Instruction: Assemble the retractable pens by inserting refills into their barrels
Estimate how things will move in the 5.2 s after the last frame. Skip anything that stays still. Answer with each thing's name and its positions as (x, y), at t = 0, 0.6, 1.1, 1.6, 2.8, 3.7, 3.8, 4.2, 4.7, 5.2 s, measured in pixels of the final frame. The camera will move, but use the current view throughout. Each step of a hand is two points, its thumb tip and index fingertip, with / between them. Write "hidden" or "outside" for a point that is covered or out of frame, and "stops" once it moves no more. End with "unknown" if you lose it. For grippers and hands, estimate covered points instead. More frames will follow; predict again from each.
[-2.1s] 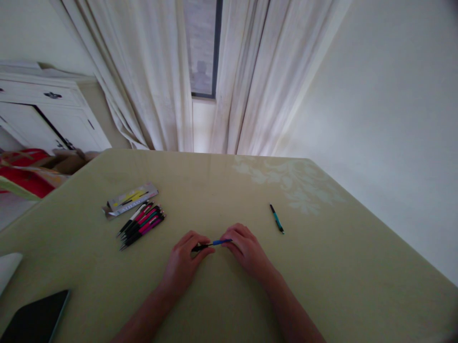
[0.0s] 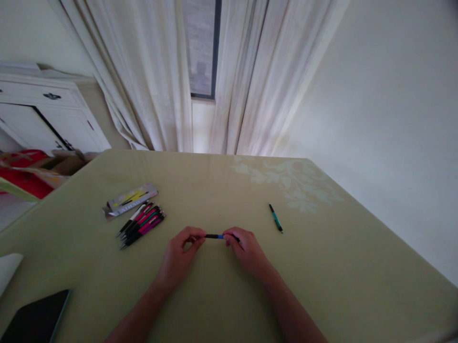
blue pen with black grip: (220, 236) (221, 237) (222, 236) (227, 236) (225, 233) (233, 230) (256, 219) (266, 217) stops
left hand: (204, 237)/(205, 235) (204, 235)/(205, 238) (204, 235)/(206, 237) (208, 242)/(209, 239) (207, 242)/(209, 239) (210, 244)/(212, 240) (209, 243)/(211, 238) (211, 243)/(213, 242) stops
right hand: (225, 235)/(222, 241) (226, 234)/(222, 240) (226, 234)/(222, 240) (230, 229)/(230, 227) (231, 228)/(231, 220) (233, 228)/(233, 228) (253, 215)/(251, 220) (265, 217)/(266, 219) (284, 215)/(285, 213) (275, 220)/(273, 217)

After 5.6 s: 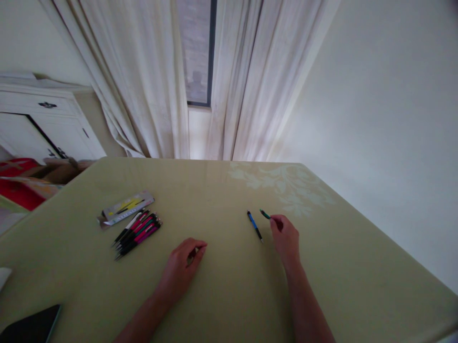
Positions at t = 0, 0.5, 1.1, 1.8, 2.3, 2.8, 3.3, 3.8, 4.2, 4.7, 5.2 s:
pink pen barrel: hidden hidden (182, 227) (216, 240) (217, 238) (218, 239) (218, 238) (215, 243) (221, 236) (229, 227) (242, 221)
black pen grip section: hidden hidden hidden (201, 244) (198, 244) (200, 245) (201, 243) (192, 245) (189, 242) stops
left hand: (204, 247)/(207, 248) (156, 232)/(150, 222) (180, 233)/(183, 226) (194, 243)/(194, 253) (197, 245)/(194, 254) (195, 242)/(190, 259) (199, 239)/(195, 253) (203, 245)/(204, 240) (197, 239)/(201, 237) stops
right hand: (272, 220)/(270, 217) (263, 220)/(265, 219) (253, 221)/(253, 219) (221, 236)/(221, 241) (222, 234)/(222, 241) (222, 233)/(222, 240) (223, 231)/(223, 236) (215, 239)/(216, 235) (221, 230)/(221, 224) (228, 226)/(230, 223) (239, 218)/(243, 216)

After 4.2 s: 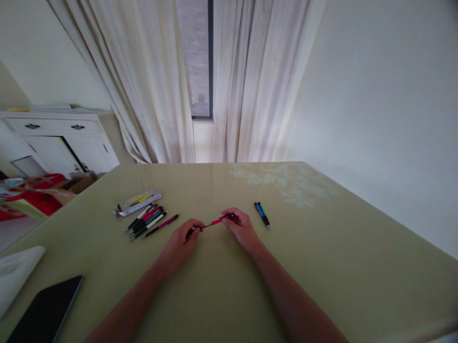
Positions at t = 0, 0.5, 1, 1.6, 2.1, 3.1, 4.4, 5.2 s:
pink pen barrel: (221, 219) (229, 212) (242, 209) (245, 214) stops
thin pen refill: (207, 226) (202, 225) (201, 226) (207, 230) (214, 227) (226, 221) stops
left hand: (200, 228)/(204, 227) (200, 227)/(200, 228) (202, 227)/(202, 228) (205, 232)/(206, 232) (204, 230)/(206, 231) (202, 235)/(204, 237) (201, 232)/(202, 234) (205, 239)/(205, 241)
right hand: (223, 219)/(222, 215) (229, 215)/(231, 214) (240, 210)/(244, 208) (211, 230)/(213, 228) (224, 224)/(223, 227) (231, 227)/(229, 225) (235, 225)/(232, 226) (208, 240)/(204, 241)

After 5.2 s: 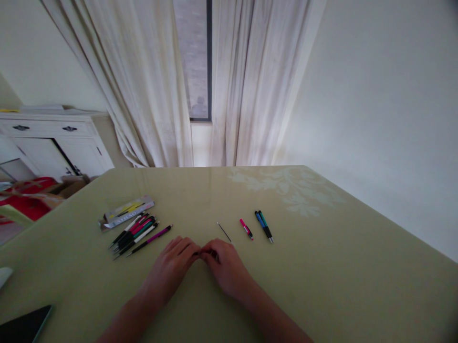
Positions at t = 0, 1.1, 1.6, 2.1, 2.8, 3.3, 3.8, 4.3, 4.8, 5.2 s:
black pen grip section: hidden (196, 249) (202, 243) (198, 242) (196, 244) (198, 242) (230, 231) stops
thin pen refill: (225, 232) (225, 232) (225, 232) (224, 231) (209, 241) (208, 240) (208, 240) (208, 240) (208, 240) (199, 246)
left hand: (200, 253)/(200, 255) (198, 251)/(204, 245) (199, 245)/(200, 244) (198, 243)/(198, 240) (198, 244)/(201, 240) (199, 244)/(200, 230) (188, 237)/(189, 238) (191, 237)/(180, 262) (198, 246)/(193, 259) (202, 265)/(215, 267)
right hand: (203, 254)/(199, 255) (222, 241)/(221, 240) (201, 249)/(201, 253) (231, 237)/(229, 236) (216, 248)/(215, 248) (204, 250)/(204, 253) (235, 236)/(237, 239) (251, 214)/(251, 220) (243, 222)/(243, 224) (221, 239)/(222, 237)

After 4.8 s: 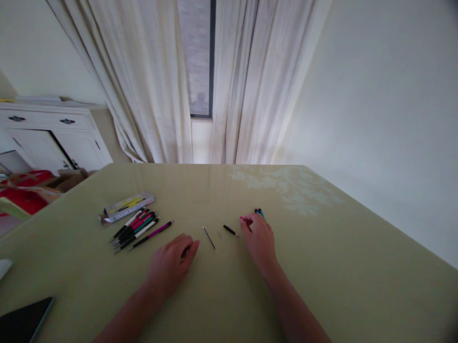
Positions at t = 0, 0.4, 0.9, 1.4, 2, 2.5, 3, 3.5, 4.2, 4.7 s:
pink pen barrel: (246, 222) (245, 225) (245, 225) (245, 225) (245, 225) (245, 225) (245, 225) (245, 225) (244, 224) (217, 233)
black pen grip section: (230, 231) (230, 231) hidden hidden hidden (230, 230) (226, 224) (215, 235) (191, 247) (181, 246)
thin pen refill: (209, 238) (199, 242) (188, 232) (188, 231) (201, 234) (198, 223) (201, 227) (200, 235) (190, 231) (193, 237)
small metal spring: (220, 235) (218, 237) (212, 238) (208, 238) (211, 234) (209, 218) (212, 223) hidden hidden hidden
left hand: (198, 242)/(192, 255) (202, 260)/(214, 263) (190, 233)/(191, 229) (179, 225)/(178, 224) (193, 233)/(191, 234) (190, 231)/(189, 230) (192, 233)/(190, 231) (195, 237)/(194, 236) (193, 231)/(196, 229) (197, 237)/(201, 237)
right hand: (243, 220)/(242, 222) (220, 236)/(221, 234) (216, 238)/(213, 238) (212, 238)/(208, 238) (214, 233)/(211, 234) (228, 232)/(227, 225) (228, 223)/(224, 223) (216, 234)/(214, 235) (246, 223)/(243, 219) (220, 235)/(212, 232)

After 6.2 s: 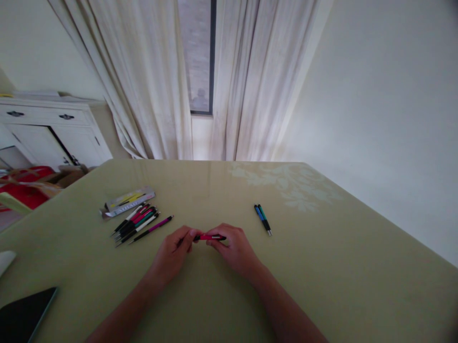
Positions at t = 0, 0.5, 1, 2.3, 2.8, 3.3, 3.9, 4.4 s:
black pen grip section: (188, 239) (191, 235) stops
left hand: (199, 232)/(202, 236) (199, 238)/(195, 224) (196, 231)/(193, 217) (188, 226)/(185, 216) (189, 229)/(187, 226) stops
right hand: (206, 241)/(203, 237) (207, 242)/(201, 240) (208, 237)/(204, 242) (206, 240)/(203, 244) (204, 242)/(202, 244) (203, 242)/(201, 246) stops

